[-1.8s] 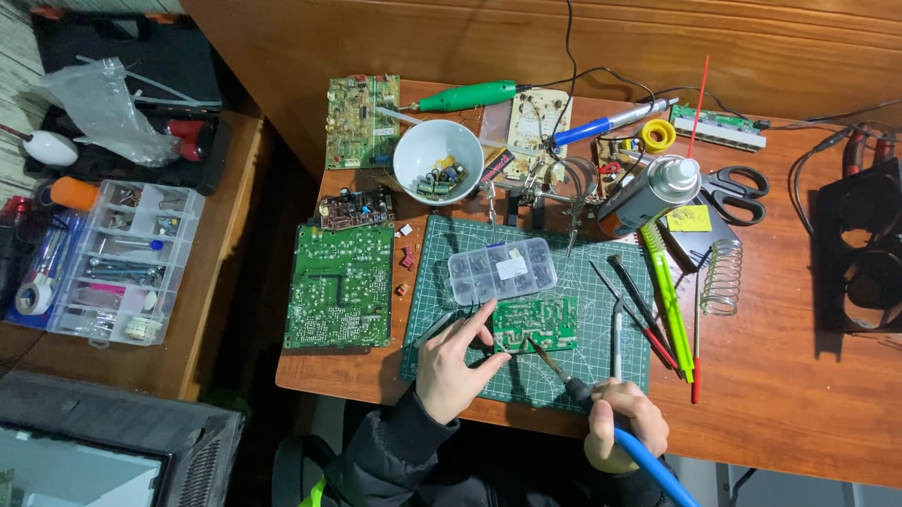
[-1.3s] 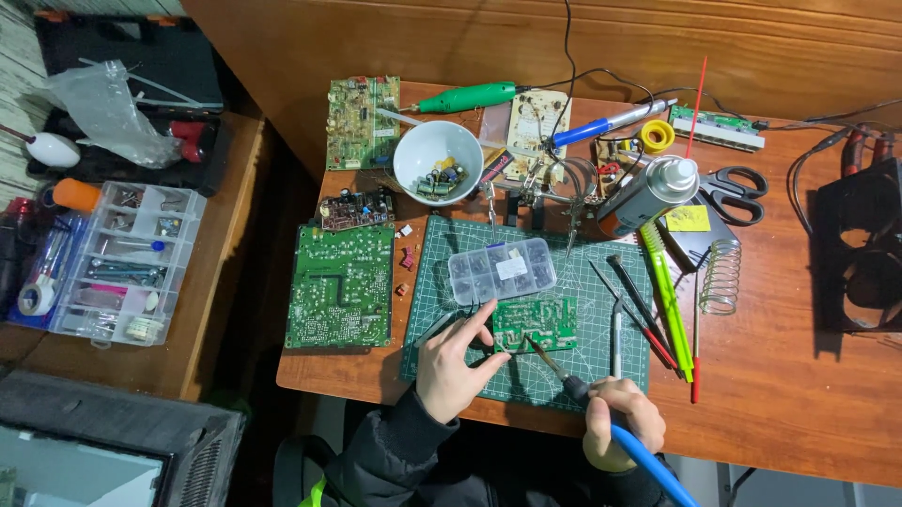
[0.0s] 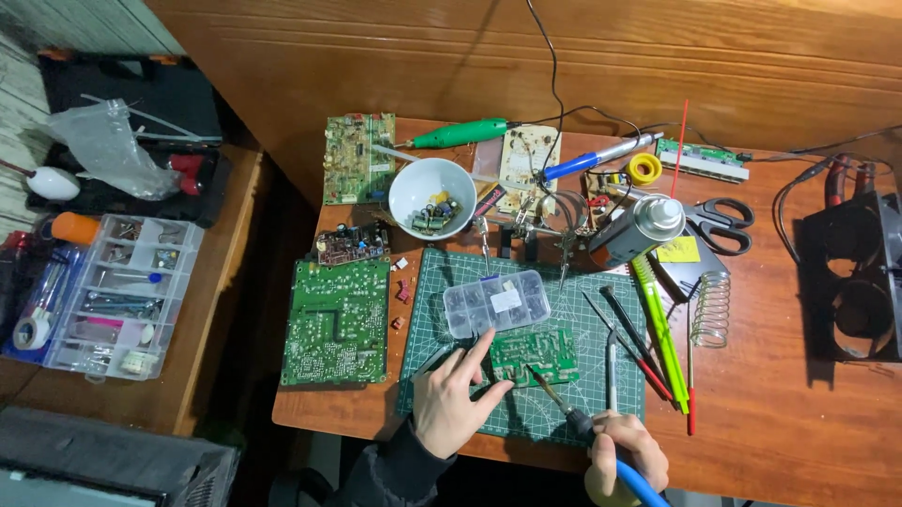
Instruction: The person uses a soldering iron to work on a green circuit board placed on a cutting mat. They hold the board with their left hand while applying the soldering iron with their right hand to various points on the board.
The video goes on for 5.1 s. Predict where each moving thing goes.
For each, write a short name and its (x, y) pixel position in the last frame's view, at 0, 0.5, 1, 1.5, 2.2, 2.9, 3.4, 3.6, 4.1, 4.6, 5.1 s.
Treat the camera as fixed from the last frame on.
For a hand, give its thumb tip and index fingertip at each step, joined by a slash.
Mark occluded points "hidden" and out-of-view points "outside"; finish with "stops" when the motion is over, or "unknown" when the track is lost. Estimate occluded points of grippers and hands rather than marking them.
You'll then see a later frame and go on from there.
left hand: (506, 380)/(490, 330) (507, 383)/(494, 336) (506, 383)/(493, 339) (508, 384)/(492, 340) (509, 385)/(491, 341) (501, 383)/(497, 346) (497, 381)/(492, 338) stops
right hand: (603, 434)/(597, 435) (590, 429)/(587, 430) (584, 430)/(581, 432) (584, 430)/(582, 434) (591, 432)/(589, 435) (606, 442)/(600, 439) (611, 444)/(607, 443) (616, 444)/(609, 446) (609, 433)/(606, 435) stops

